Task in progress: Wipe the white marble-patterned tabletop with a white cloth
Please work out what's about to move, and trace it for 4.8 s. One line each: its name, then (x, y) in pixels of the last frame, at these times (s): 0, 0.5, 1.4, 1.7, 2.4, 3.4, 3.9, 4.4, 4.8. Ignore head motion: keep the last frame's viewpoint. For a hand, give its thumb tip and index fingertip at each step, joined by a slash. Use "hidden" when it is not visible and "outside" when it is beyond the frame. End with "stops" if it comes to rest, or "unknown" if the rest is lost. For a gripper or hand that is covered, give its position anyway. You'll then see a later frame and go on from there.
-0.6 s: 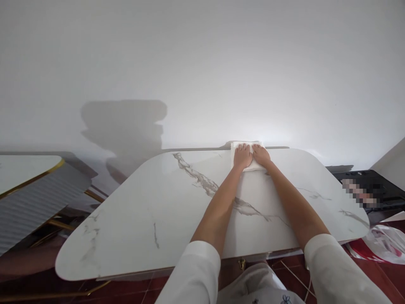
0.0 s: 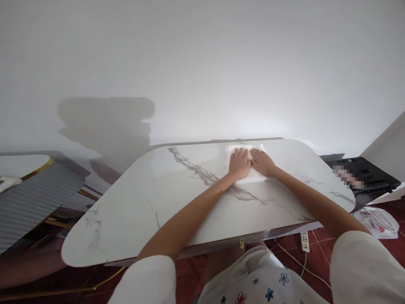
folded white cloth: (247, 162) (247, 210) (256, 180) (247, 155) (251, 148) (261, 209) (274, 207) (269, 183) (257, 152)
left hand: (248, 159)/(247, 151) (246, 205)/(248, 184) (257, 179)/(257, 165) (248, 153)/(248, 145) (254, 145)/(253, 138) (263, 204)/(261, 185) (282, 205)/(276, 184) (274, 182)/(268, 167) (260, 150)/(258, 142)
right hand: (252, 159)/(250, 151) (252, 203)/(246, 183) (261, 176)/(257, 165) (251, 151)/(248, 145) (256, 143)/(254, 139) (267, 201)/(261, 184) (283, 199)/(275, 183) (274, 177)/(268, 167) (262, 148)/(258, 142)

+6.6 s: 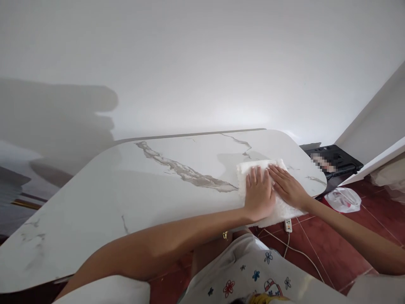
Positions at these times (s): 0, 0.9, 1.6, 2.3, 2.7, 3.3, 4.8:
folded white cloth: (267, 189) (245, 140) (248, 138) (260, 161) (265, 182) (279, 179) (261, 140)
left hand: (270, 188)/(266, 170) (247, 137)/(247, 131) (253, 135)/(251, 129) (265, 160)/(260, 149) (272, 182)/(267, 165) (286, 178)/(280, 162) (268, 138)/(265, 130)
right hand: (272, 184)/(266, 170) (249, 136)/(246, 131) (254, 134)/(251, 129) (264, 157)/(259, 148) (271, 177)/(264, 163) (283, 172)/(276, 160) (266, 135)/(263, 130)

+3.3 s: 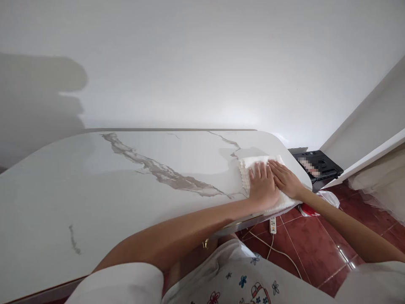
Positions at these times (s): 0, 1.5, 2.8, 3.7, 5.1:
folded white cloth: (267, 183) (251, 141) (276, 178) (251, 139) (273, 170)
left hand: (274, 183)/(269, 166) (259, 140)/(255, 132) (284, 179)/(277, 162) (261, 139)/(256, 130) unknown
right hand: (271, 177)/(265, 164) (256, 137)/(254, 132) (279, 172)/(272, 160) (257, 135)/(254, 130) (278, 166)/(273, 156)

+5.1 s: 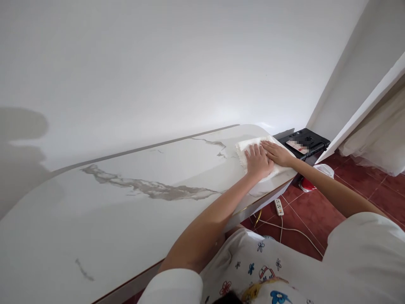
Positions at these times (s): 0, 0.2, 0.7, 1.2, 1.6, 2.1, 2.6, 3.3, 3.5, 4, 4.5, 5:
folded white cloth: (261, 158) (264, 166) (277, 160) (261, 140) (246, 132) (209, 137) (137, 160) (32, 206) (17, 237) outside outside (52, 253)
right hand: (264, 153)/(258, 145) (268, 159)/(262, 149) (281, 154)/(274, 145) (266, 134)/(261, 129) (253, 130)/(249, 125) (211, 133)/(212, 129) (133, 155)/(138, 145) (24, 203)/(44, 181) (6, 240)/(25, 213) outside outside (37, 249)/(58, 211)

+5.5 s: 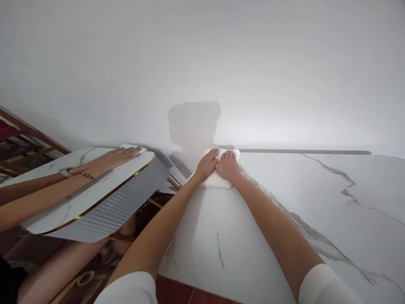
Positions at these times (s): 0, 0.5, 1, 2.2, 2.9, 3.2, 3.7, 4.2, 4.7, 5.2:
folded white cloth: (219, 167) (233, 160) (229, 178) (223, 226) (236, 168) (240, 161) (250, 162) (251, 183) (243, 232) (268, 232)
left hand: (216, 157)/(221, 150) (229, 153)/(233, 146) (226, 167)/(230, 158) (220, 211)/(227, 193) (232, 159)/(237, 152) (236, 153)/(241, 147) (248, 155)/(251, 148) (250, 173)/(253, 164) (242, 216)/(247, 196) (266, 215)/(267, 194)
right hand: (217, 162)/(225, 152) (232, 156)/(236, 147) (227, 172)/(234, 160) (222, 221)/(229, 196) (235, 163)/(240, 151) (239, 157)/(243, 147) (251, 158)/(255, 148) (251, 179)/(255, 165) (244, 226)/(248, 201) (270, 225)/(269, 201)

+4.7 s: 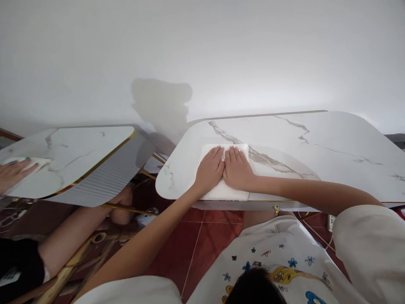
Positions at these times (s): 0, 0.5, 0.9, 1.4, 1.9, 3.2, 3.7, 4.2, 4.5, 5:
folded white cloth: (224, 171) (242, 170) (242, 139) (238, 124) (251, 123) (240, 171) (253, 166) (254, 132) (252, 125) (259, 123)
left hand: (222, 160)/(226, 148) (241, 158)/(242, 146) (240, 131)/(241, 123) (236, 118)/(239, 113) (249, 116)/(251, 111) (238, 160)/(240, 148) (251, 155)/(252, 144) (252, 124)/(254, 118) (249, 117)/(252, 112) (258, 116)/(259, 111)
right hand: (224, 166)/(227, 150) (243, 163)/(243, 149) (242, 135)/(242, 125) (239, 120)/(240, 113) (251, 119)/(253, 112) (241, 165)/(242, 150) (255, 160)/(254, 146) (253, 128)/(255, 119) (251, 121)/(253, 113) (260, 118)/(260, 112)

